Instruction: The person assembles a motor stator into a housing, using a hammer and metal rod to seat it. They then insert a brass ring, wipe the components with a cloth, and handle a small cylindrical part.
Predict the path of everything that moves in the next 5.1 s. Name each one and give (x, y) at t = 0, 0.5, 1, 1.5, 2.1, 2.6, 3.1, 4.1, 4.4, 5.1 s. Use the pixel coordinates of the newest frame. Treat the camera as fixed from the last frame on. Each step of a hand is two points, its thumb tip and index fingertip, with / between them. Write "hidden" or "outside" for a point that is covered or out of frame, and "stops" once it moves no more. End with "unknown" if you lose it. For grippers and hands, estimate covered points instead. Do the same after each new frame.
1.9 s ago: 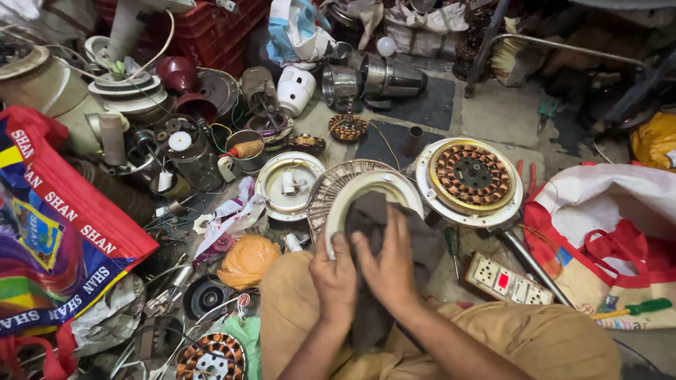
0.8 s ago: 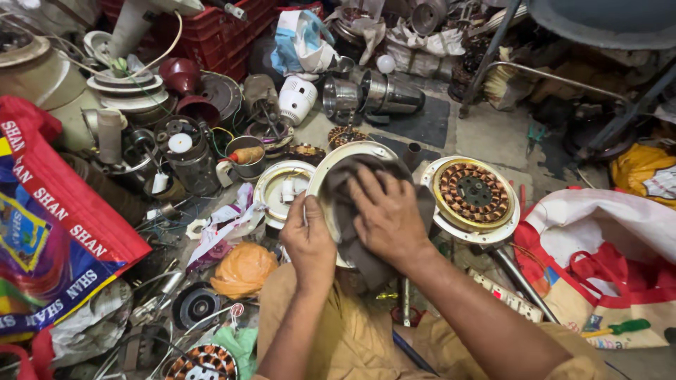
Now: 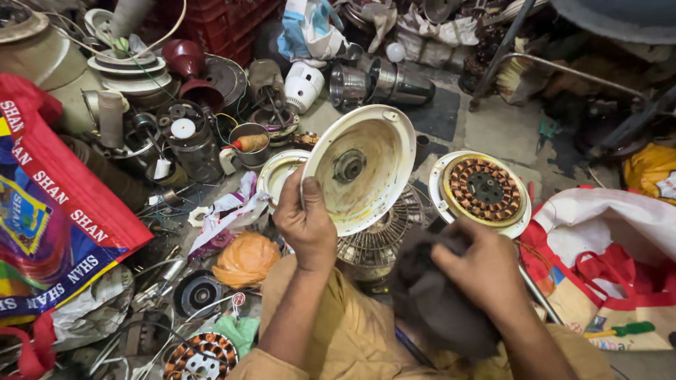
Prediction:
white round fan motor cover: (358, 169) (392, 173) (377, 125) (428, 79) (403, 120) (416, 163) (398, 165) (336, 179) (359, 187) (376, 185)
dark grey cloth: (441, 293) (392, 228) (436, 310) (473, 271) (394, 298) (490, 242) (413, 194) (342, 246) (400, 274) (378, 264)
left hand: (311, 179)/(311, 166) (357, 197)/(348, 180) (269, 164)/(285, 143) (309, 183)/(304, 137) (303, 165)/(297, 136) (330, 184)/(324, 162) (362, 203)/(352, 176) (269, 197)/(269, 187) (289, 203)/(289, 193) (318, 192)/(316, 182)
right hand: (437, 247)/(447, 236) (378, 247)/(374, 216) (463, 287)/(456, 278) (496, 254)/(511, 235) (407, 280)/(405, 264) (563, 226)/(565, 210) (365, 228)/(363, 207) (324, 270)/(323, 256) (346, 263)/(333, 235) (352, 240)/(341, 214)

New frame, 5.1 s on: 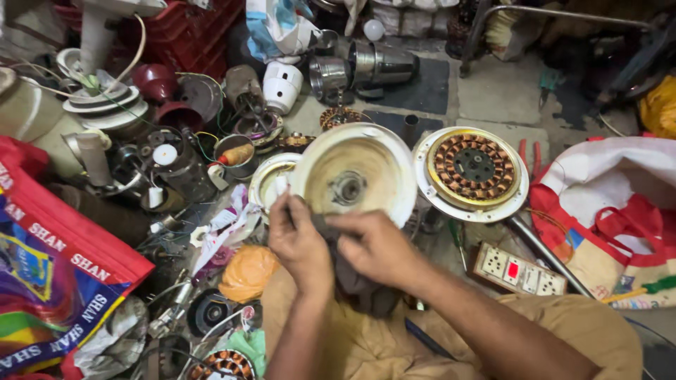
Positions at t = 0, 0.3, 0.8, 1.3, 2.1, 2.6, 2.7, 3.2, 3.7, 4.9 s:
white round fan motor cover: (354, 182) (353, 185) (345, 188) (365, 183) (357, 212) stops
dark grey cloth: (357, 269) (353, 241) (382, 229) (395, 222) (461, 262) stops
dark metal tool with blue grip: (428, 339) (428, 339) (428, 339) (428, 339) (424, 325) (458, 321) (455, 292) (425, 257) (393, 255) (446, 306)
left hand: (298, 198)/(296, 187) (308, 205)/(306, 192) (304, 199)/(303, 188) (325, 208)/(320, 194) (307, 196)/(313, 197) (337, 214)/(322, 201) (387, 250)/(384, 231) (399, 257)/(395, 238) (367, 221)/(383, 220) (325, 212)/(312, 210)
right hand: (339, 242)/(323, 217) (348, 240)/(331, 204) (370, 236)/(369, 205) (348, 203)/(349, 171) (439, 341)/(434, 321) (464, 320)/(468, 316) (450, 286)/(454, 281) (437, 245)/(420, 241) (405, 256)/(396, 272) (440, 283)/(430, 282)

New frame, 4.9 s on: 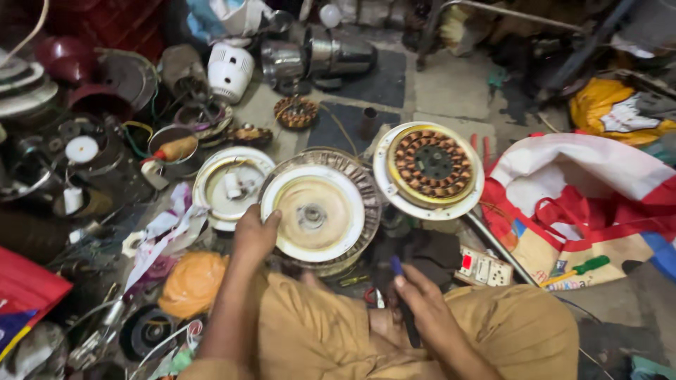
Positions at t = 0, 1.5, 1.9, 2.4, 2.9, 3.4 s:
white round fan motor cover: (312, 213) (447, 226) (429, 168) (428, 173) stops
dark metal tool with blue grip: (406, 303) (537, 237) (501, 142) (494, 141) stops
left hand: (280, 211)/(265, 209) (387, 219)/(383, 216) (382, 167)/(373, 158) stops
right hand: (399, 281)/(389, 279) (515, 221)/(511, 207) (480, 144)/(474, 141) (475, 144)/(468, 142) stops

